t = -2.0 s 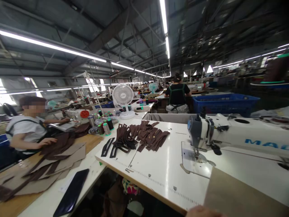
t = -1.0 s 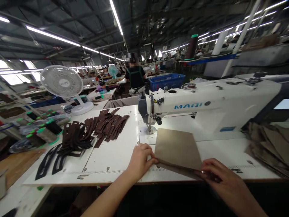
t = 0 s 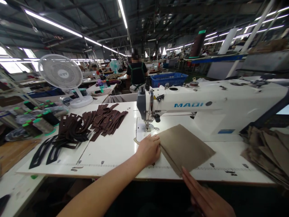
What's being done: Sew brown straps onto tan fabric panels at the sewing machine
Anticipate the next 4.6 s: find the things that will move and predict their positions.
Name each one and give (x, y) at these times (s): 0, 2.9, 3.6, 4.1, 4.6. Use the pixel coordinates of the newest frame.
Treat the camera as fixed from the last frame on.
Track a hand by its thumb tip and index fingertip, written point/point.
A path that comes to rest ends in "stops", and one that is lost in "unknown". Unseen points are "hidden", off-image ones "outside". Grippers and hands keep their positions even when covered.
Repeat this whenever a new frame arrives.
tan fabric panel: (185, 149) hidden hidden hidden (173, 146)
brown zipper strap: hidden hidden (133, 136) (134, 145) (137, 160)
left hand: (159, 147)/(162, 144) (110, 94)/(110, 93) (128, 143)/(131, 137) unknown

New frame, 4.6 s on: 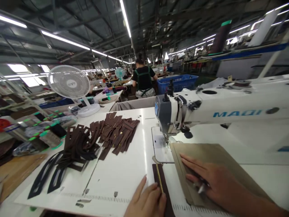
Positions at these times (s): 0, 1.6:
tan fabric panel: (214, 172) (200, 160)
brown zipper strap: (163, 192) (180, 167)
left hand: (159, 203)/(164, 196) (176, 165)/(176, 160)

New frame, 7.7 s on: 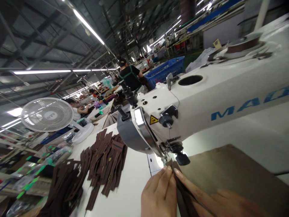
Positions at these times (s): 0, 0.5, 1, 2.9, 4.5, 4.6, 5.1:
tan fabric panel: (224, 180) (230, 180) (234, 187) (215, 177) (227, 174) (229, 173) (222, 170)
brown zipper strap: (183, 194) (179, 192) (189, 208) (184, 196) (176, 186) (177, 188) (171, 182)
left hand: (173, 186)/(175, 178) (166, 184)/(172, 175) (175, 193)/(176, 179) (173, 174)/(174, 171) (160, 178)/(170, 168) (161, 178)/(171, 168) (159, 176)/(166, 171)

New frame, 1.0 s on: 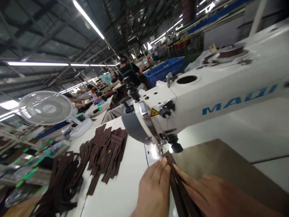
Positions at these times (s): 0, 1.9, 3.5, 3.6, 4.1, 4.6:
tan fabric panel: (217, 172) (203, 164) (213, 163) (215, 163) (209, 161) (212, 162)
brown zipper strap: (179, 190) (175, 181) (169, 174) (170, 175) (165, 171) (168, 173)
left hand: (167, 178)/(169, 167) (167, 164)/(168, 161) (156, 167)/(165, 159) (156, 167)/(165, 159) (154, 166)/(161, 162) (157, 166)/(164, 159)
right hand: (198, 194)/(174, 179) (191, 189)/(167, 176) (173, 176)/(164, 163) (175, 174)/(165, 161) (172, 174)/(169, 168) (175, 175)/(168, 165)

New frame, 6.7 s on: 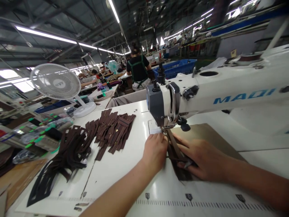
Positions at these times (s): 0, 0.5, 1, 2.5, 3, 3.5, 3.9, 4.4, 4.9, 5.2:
tan fabric panel: (203, 143) (205, 148) (205, 150) (199, 139) (196, 131) (195, 130) (196, 127) (195, 128) (194, 132) (196, 131)
brown zipper strap: (174, 151) (174, 152) (173, 150) (171, 145) (169, 136) stops
metal thread snips: (188, 163) (207, 195) (209, 202) hidden (182, 157) hidden hidden hidden (187, 159) (187, 160)
left hand: (165, 144)/(166, 142) (169, 160)/(174, 154) (168, 159)/(174, 155) (169, 150)/(171, 146) (164, 144)/(168, 141) (167, 148)/(171, 139) (168, 147)/(172, 139) (169, 147)/(172, 140) (166, 145)/(169, 142) (167, 146)/(171, 144)
right hand: (182, 159)/(169, 143) (214, 188)/(182, 168) (216, 196)/(181, 173) unknown

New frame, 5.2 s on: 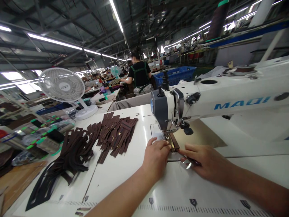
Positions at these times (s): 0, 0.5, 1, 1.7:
tan fabric panel: (199, 135) (199, 136) (198, 135) (194, 130)
brown zipper strap: (173, 141) (173, 141) (171, 140) (169, 136)
metal thread snips: (190, 164) (189, 165) (185, 161) (175, 147)
left hand: (170, 150)/(174, 147) (172, 154)/(176, 150) (170, 158)/(175, 150) (169, 149)/(171, 144)
right hand: (184, 158)/(179, 157) (184, 158)/(180, 160) (181, 152)/(172, 153) (175, 143)/(169, 143)

